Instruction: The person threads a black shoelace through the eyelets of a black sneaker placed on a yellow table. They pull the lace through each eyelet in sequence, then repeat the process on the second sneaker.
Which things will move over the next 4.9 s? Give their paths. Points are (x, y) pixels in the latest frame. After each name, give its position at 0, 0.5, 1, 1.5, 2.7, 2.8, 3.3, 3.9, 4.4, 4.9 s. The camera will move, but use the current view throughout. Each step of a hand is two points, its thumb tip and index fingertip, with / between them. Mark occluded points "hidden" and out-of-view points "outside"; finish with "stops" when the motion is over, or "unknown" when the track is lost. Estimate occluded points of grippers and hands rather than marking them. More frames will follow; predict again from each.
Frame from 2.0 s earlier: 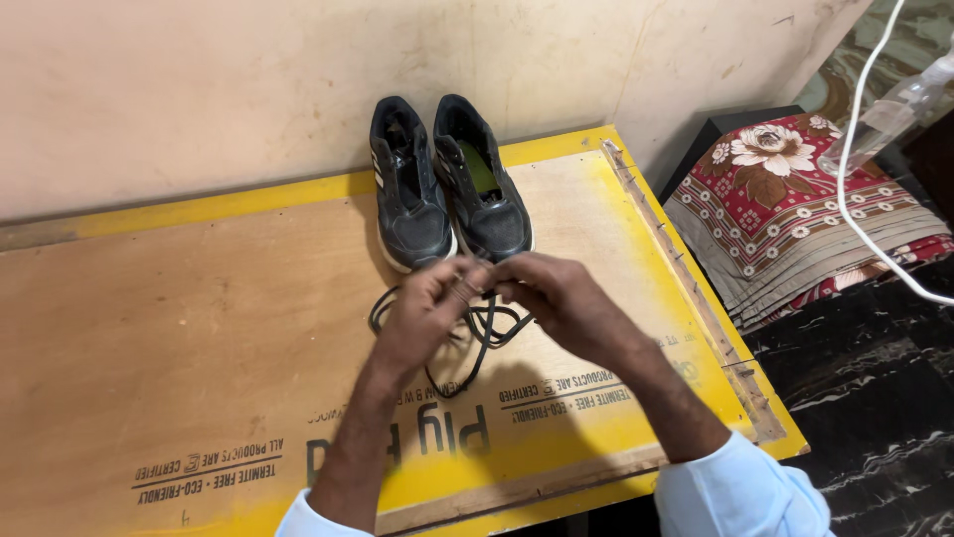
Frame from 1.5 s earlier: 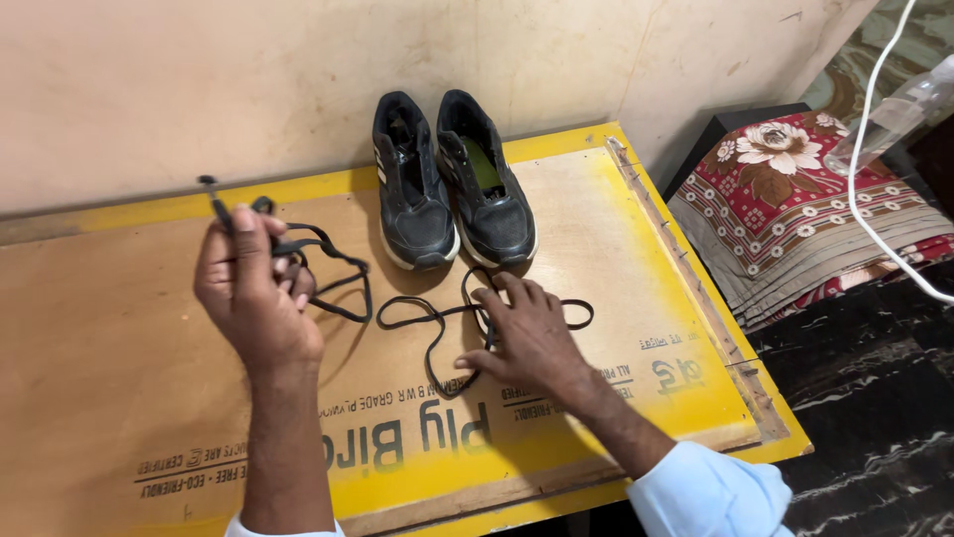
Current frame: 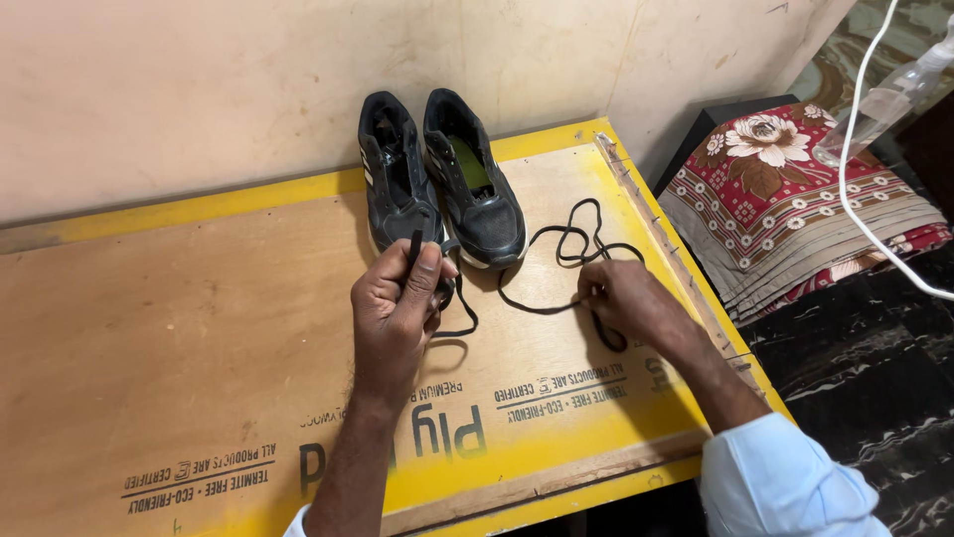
black sneaker with green insole: (473, 182) (473, 182) (473, 182) (472, 183) (497, 346) stops
black shoelace: (449, 295) (468, 305) (467, 309) (469, 307) (422, 404) (417, 404) (479, 478) (448, 452) (425, 432) (432, 461)
black shoelace: (574, 261) (601, 246) (588, 233) (592, 250) stops
left hand: (433, 252)/(447, 276) (445, 250)/(456, 279) (449, 258)/(447, 281) (460, 240)/(460, 259) (477, 430)/(474, 416) (483, 428)/(475, 414) (504, 384)/(510, 406) (460, 360)/(470, 382) (417, 307)/(391, 248) (483, 381)/(486, 380)
right hand: (583, 303)/(584, 298) (529, 270)/(545, 238) (557, 261)/(555, 257) (531, 243)/(532, 216) (571, 414)/(561, 365) (560, 412)/(552, 371) (567, 410)/(551, 402) (586, 361)/(567, 340) (512, 383)/(506, 366) (502, 384)/(503, 369)

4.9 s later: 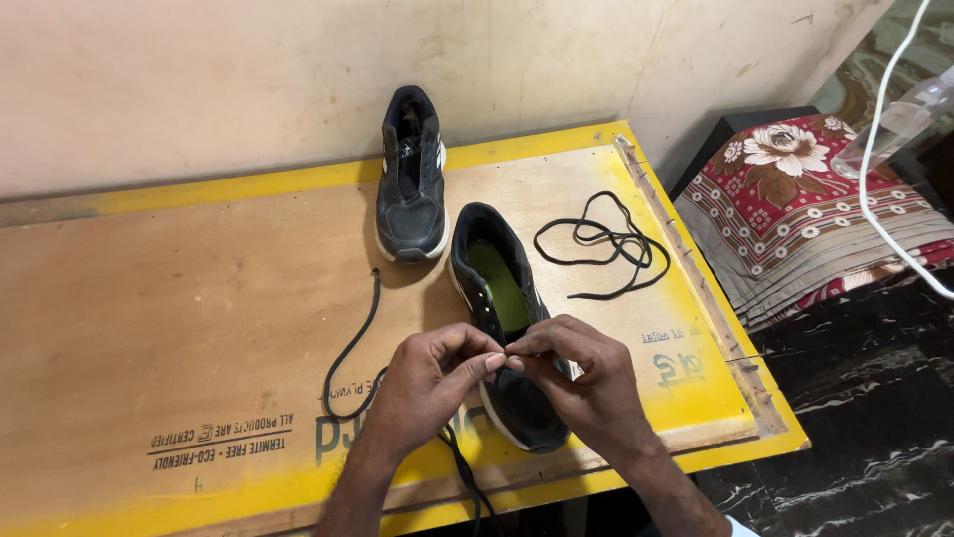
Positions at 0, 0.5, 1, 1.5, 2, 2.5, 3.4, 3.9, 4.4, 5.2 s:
black shoelace: (446, 433) (432, 400) (433, 400) (435, 404) (433, 399) stops
left hand: (498, 361)/(500, 361) (446, 276)/(444, 275) (455, 280)/(451, 278) (455, 277)/(460, 272) (464, 280)/(469, 244) (471, 282)/(476, 259) (460, 284)/(474, 266) (458, 294)/(480, 277) (467, 289)/(476, 277) (459, 297)/(464, 267)
right hand: (516, 364)/(517, 350) (496, 298)/(492, 275) (488, 299)/(481, 278) (484, 295)/(480, 275) (481, 292)/(479, 277) (482, 286)/(483, 274) (487, 292)/(486, 276) (484, 293)/(487, 280) (481, 293)/(489, 279) (475, 295)/(477, 280)

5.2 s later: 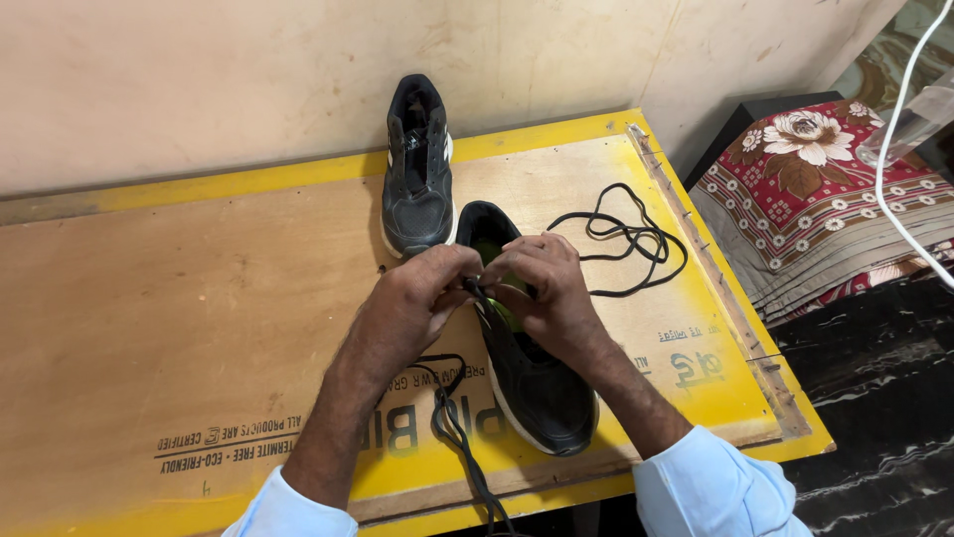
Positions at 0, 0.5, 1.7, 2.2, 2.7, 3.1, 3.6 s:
left hand: (470, 297)/(476, 266) (470, 303)/(471, 282) (473, 309)/(481, 285) stops
right hand: (486, 294)/(489, 279) (485, 302)/(496, 288) (491, 293)/(490, 282) (519, 239)/(523, 238) (497, 284)/(491, 270) (549, 211)/(548, 209) (508, 250)/(510, 250)

